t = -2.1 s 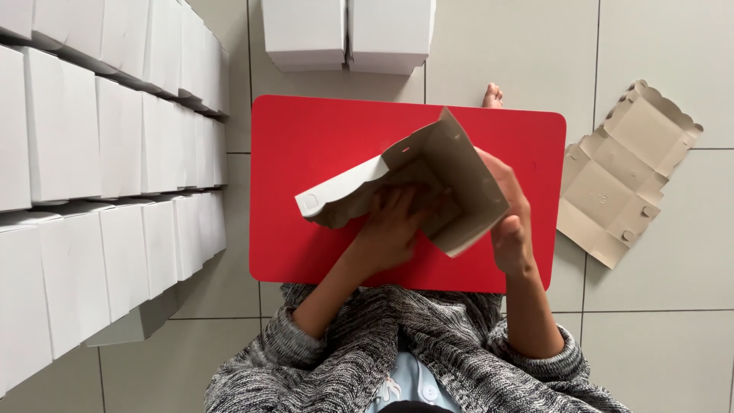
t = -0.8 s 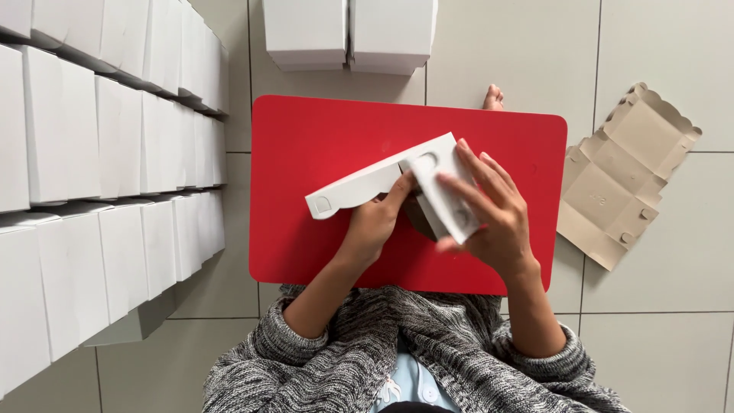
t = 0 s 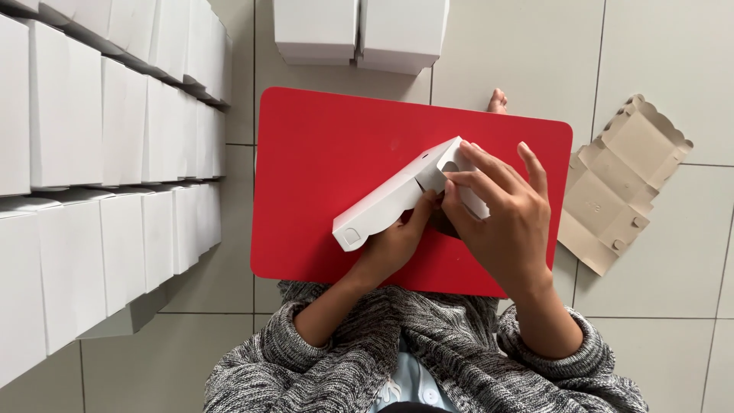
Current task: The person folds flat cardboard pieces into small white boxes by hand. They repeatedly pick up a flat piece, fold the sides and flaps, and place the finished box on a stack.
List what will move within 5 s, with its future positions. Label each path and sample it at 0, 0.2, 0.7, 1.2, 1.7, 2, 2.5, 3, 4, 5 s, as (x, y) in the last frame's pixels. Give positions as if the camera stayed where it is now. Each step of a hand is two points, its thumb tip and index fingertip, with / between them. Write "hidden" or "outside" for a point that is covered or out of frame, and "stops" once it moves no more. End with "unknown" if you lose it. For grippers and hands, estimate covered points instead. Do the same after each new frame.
white cardboard box: (419, 193) (418, 192) (418, 191) (421, 190) (429, 185) (427, 181) (422, 174) (434, 159) (433, 200) (422, 165)
left hand: (454, 195)/(436, 181) (453, 191)/(441, 182) (445, 190)/(437, 181) (444, 230)/(442, 214) (452, 210)/(453, 201) (451, 204)/(452, 186) (444, 199)/(447, 177) (451, 264)/(460, 208) (407, 179)/(438, 182) (442, 219)/(446, 132)
right hand: (452, 184)/(452, 182) (450, 184)/(449, 184) (437, 187)/(436, 179) (439, 201)/(440, 165) (475, 215)/(495, 219) (477, 206)/(487, 217) (464, 208)/(468, 201) (490, 195)/(509, 163) (459, 263)/(470, 175) (470, 183)/(470, 159)

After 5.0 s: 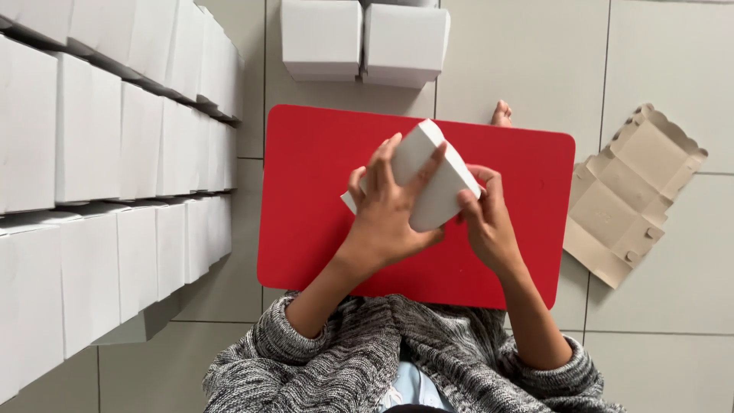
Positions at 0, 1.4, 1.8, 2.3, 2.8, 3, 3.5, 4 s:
white cardboard box: (422, 178) outside outside stops
left hand: (440, 230)/(442, 147) outside outside (494, 134)/(505, 133) (562, 230)/(568, 222) (562, 239)/(576, 227) (553, 238)/(567, 235) (586, 208)/(593, 212)
right hand: (468, 195)/(469, 172) outside outside (596, 120)/(645, 85) (563, 259)/(572, 230) (571, 259)/(578, 240) (600, 249)/(599, 241) (627, 243)/(620, 230)

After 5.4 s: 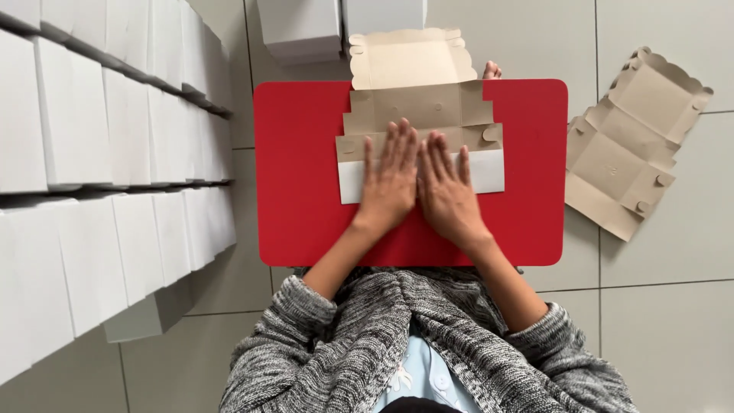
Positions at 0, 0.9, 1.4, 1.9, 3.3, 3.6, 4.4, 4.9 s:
brown and white cardboard box blank: (415, 117) (420, 141) (407, 129) (411, 129) (410, 137) (416, 140) (403, 123) (368, 104)
left hand: (413, 170)/(413, 131) (406, 237)/(407, 205) (401, 141)/(393, 127) (395, 122)/(384, 83) (401, 121)/(390, 84) (370, 92)/(377, 77) (466, 119)/(454, 125) (464, 116)/(435, 110)
right hand: (418, 179)/(420, 145) (440, 235)/(432, 211) (447, 145)/(456, 112) (423, 137)/(429, 102) (427, 106)/(427, 76) (460, 87)/(466, 82) (477, 101)/(485, 108) (458, 101)/(469, 109)

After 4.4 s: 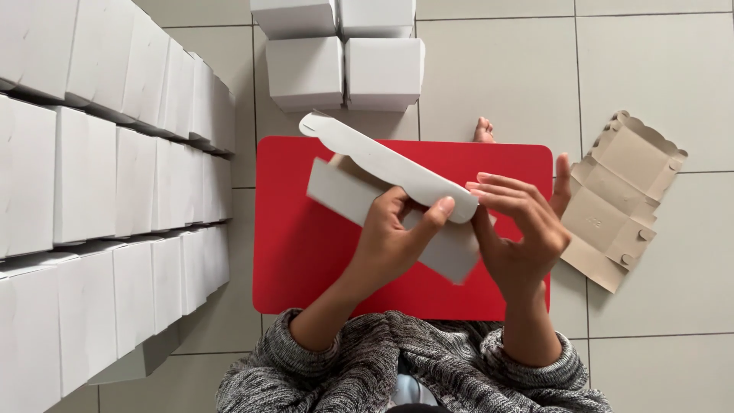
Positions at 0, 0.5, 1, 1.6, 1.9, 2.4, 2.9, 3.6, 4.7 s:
brown and white cardboard box blank: (396, 193) (362, 176) (378, 190) (374, 186) (370, 178) (358, 178) (414, 205) (392, 200) (358, 188)
left hand: (453, 207)/(443, 206) (450, 213)/(425, 198) (433, 205)/(416, 205) (440, 220)/(436, 210) (435, 222)/(437, 209) (408, 195)/(414, 190) (301, 223)/(332, 221) (419, 267)/(415, 234) (398, 319)/(386, 213)
right hand: (463, 190)/(470, 199) (446, 191)/(456, 200) (462, 203)/(470, 209) (447, 215)/(455, 220) (441, 210)/(451, 219) (429, 212)/(439, 209) (501, 168)/(491, 168) (443, 233)/(451, 242) (375, 289)/(381, 284)

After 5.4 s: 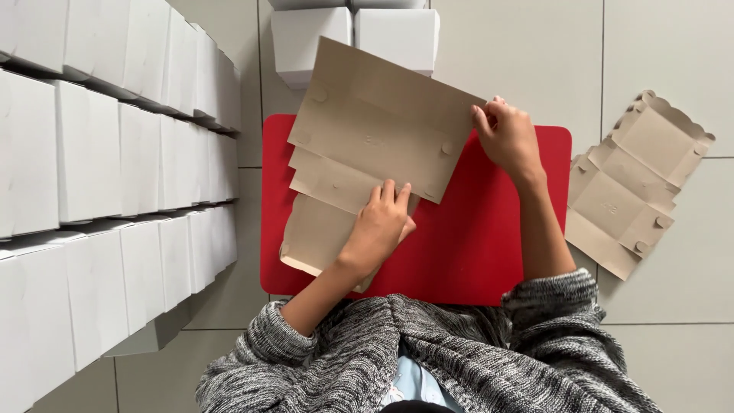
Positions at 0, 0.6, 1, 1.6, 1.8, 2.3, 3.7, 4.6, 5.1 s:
brown and white cardboard box blank: (369, 161) (346, 187) (345, 189) (339, 193) (340, 186) (421, 129) (400, 139) (399, 135) (441, 123)
left hand: (409, 221)/(405, 189) (411, 213)/(396, 178) (393, 191)/(398, 176) (435, 165)/(408, 184) (425, 191)/(404, 198) (431, 187)/(424, 186) (450, 217)/(458, 191) (435, 179)/(436, 168) (445, 224)/(447, 207)
right hand: (472, 112)/(483, 127) (421, 207)/(427, 216) (412, 219)/(417, 223) (432, 198)/(430, 190) (419, 224)/(420, 206) (496, 212)/(505, 215) (461, 195)/(476, 207) (409, 206)/(493, 157) (468, 186)/(560, 136)

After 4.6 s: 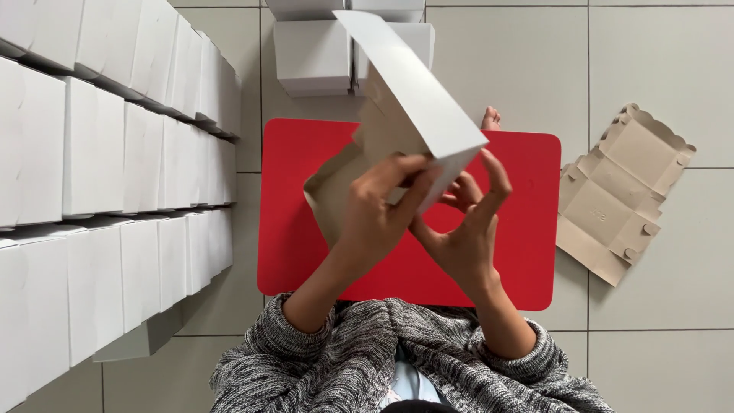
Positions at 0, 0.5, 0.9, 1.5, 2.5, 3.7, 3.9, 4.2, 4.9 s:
brown and white cardboard box blank: (396, 132) (435, 123) (391, 174) (405, 174) (371, 173) (409, 194) (416, 188) (410, 193) (399, 195)
left hand: (430, 173)/(431, 163) (440, 220)/(442, 205) (432, 218)/(430, 195) (432, 213)/(436, 204) (441, 224)/(426, 203) (476, 246)/(466, 233) (463, 240)/(461, 235) (427, 200)/(439, 204) (414, 179)/(428, 183)
right hand: (405, 202)/(485, 154) (462, 183)/(547, 134) (424, 229)/(459, 189) (448, 204)/(458, 201) (494, 227)/(479, 162) (485, 190)/(463, 166) (499, 181)/(473, 151) (482, 183)/(465, 161) (438, 225)/(427, 181)

